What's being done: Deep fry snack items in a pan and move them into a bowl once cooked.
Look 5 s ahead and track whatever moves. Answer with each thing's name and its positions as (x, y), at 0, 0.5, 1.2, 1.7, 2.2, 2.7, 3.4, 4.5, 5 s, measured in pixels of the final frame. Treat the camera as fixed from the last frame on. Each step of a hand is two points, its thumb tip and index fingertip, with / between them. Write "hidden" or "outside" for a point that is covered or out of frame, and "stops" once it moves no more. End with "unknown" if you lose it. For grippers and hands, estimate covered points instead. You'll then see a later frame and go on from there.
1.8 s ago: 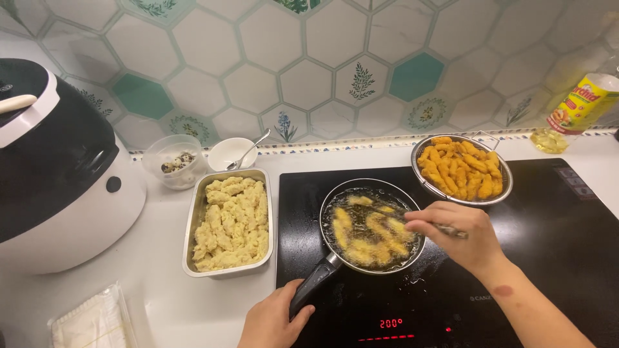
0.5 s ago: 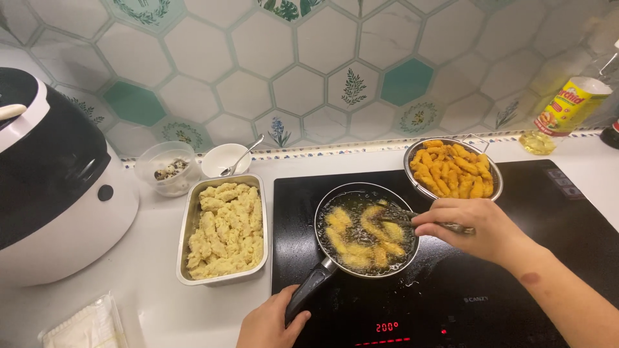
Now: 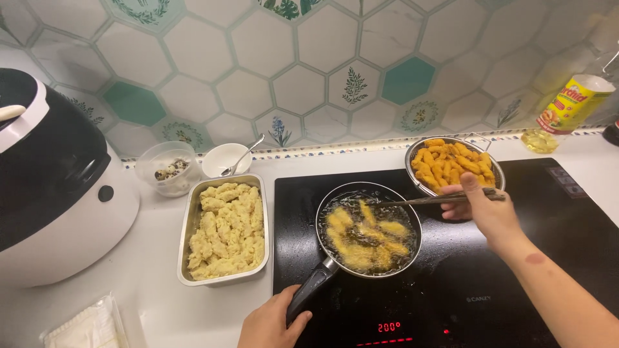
pair of dark chopsticks: (440, 199) (448, 234) (453, 224) (450, 236) (431, 266) (446, 238) (416, 237) (456, 229) (456, 238)
right hand: (468, 176)/(447, 192) (443, 240)/(440, 230) (469, 214)/(459, 214) (457, 229)/(453, 225) (423, 279)/(421, 266) (471, 219)/(450, 229) (430, 233)/(420, 231) (500, 208)/(473, 224) (499, 211)/(475, 228)

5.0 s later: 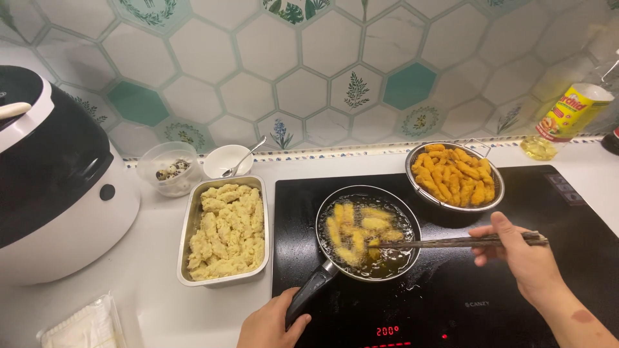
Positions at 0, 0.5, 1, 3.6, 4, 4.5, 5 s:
pair of dark chopsticks: (457, 243) (473, 245) (456, 240) (520, 211) (459, 238) (445, 229) (413, 253)
right hand: (499, 217)/(475, 234) (498, 229)/(482, 234) (478, 231)/(465, 233) (576, 186)/(538, 206) (487, 222)/(470, 229) (461, 221)/(453, 223) (423, 253)/(416, 250)

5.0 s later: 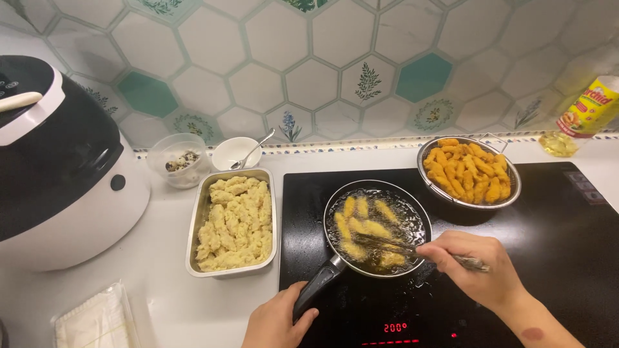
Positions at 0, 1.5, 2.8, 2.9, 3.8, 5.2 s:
pair of dark chopsticks: (421, 251) (416, 223) (424, 240) (425, 231) (460, 251) (467, 235)
breaded snack stick: hidden hidden hidden hidden (391, 246) (381, 226)
right hand: (431, 251)/(423, 248) (428, 220)/(420, 219) (417, 256)/(410, 239) (428, 241)/(421, 232) (465, 257)/(461, 247) (529, 218)/(497, 234)

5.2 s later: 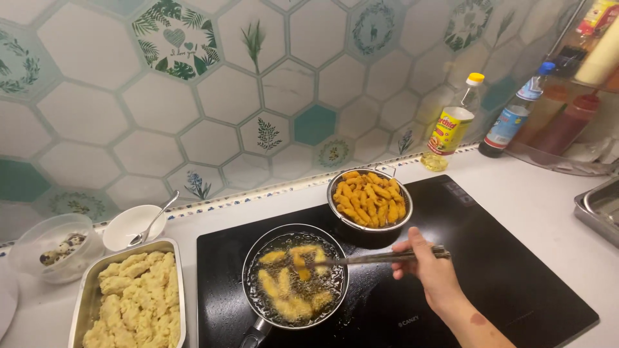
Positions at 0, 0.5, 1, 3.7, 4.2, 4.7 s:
pair of dark chopsticks: (375, 258) (443, 213) (399, 265) (437, 184) (439, 173) (417, 195)
breaded snack stick: (320, 300) (320, 300) (320, 300) (396, 203) (396, 207) hidden
breaded snack stick: (301, 268) (385, 207) hidden hidden hidden hidden
right hand: (416, 231)/(398, 250) (467, 195)/(456, 205) (423, 240)/(412, 243) (439, 162)/(439, 176) (453, 146)/(447, 164) (438, 170)/(428, 185)

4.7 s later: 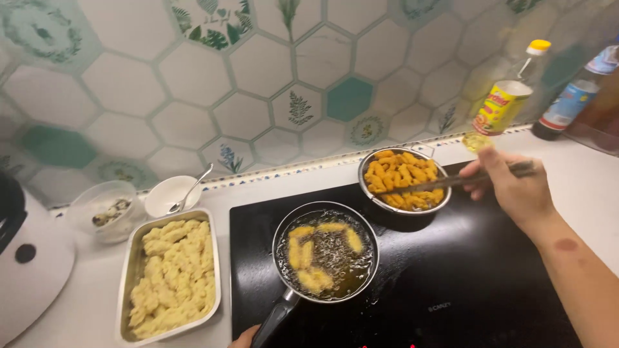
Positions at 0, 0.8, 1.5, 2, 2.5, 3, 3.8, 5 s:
pair of dark chopsticks: (453, 181) (385, 238) (396, 227) (349, 237) (368, 222) (349, 260) (364, 238) (365, 253)
breaded snack stick: (302, 232) (302, 232) (302, 232) (302, 232) (303, 234) (289, 251) stops
breaded snack stick: (332, 227) (335, 227) (328, 235) (312, 239) (285, 273) stops
breaded snack stick: (354, 241) (354, 241) (354, 241) (354, 241) (354, 241) (327, 263) (309, 274) (309, 274)
breaded snack stick: (308, 254) (308, 254) (308, 254) (308, 254) (308, 254) (303, 260) (317, 244) (306, 241)
right hand: (480, 155)/(467, 171) (387, 240)/(384, 235) (407, 213)/(398, 216) (341, 246)/(337, 240) (384, 212)/(376, 214) (353, 258)/(349, 253) (376, 237)/(366, 235) (374, 256)/(367, 248)

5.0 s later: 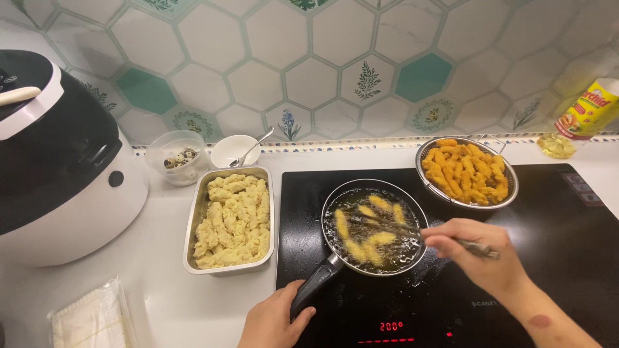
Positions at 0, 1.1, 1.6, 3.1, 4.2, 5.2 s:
pair of dark chopsticks: (424, 235) (407, 235) (426, 235) (441, 252) (435, 269) (433, 245)
breaded snack stick: (341, 223) (346, 215) (354, 218) (360, 206) stops
breaded snack stick: (371, 253) (371, 253) (371, 253) (373, 240) (366, 219) hidden
right hand: (434, 239)/(427, 230) (418, 235)/(410, 233) (440, 233)/(432, 230) (447, 258)/(442, 251) (421, 277)/(418, 264) (449, 245)/(439, 241)

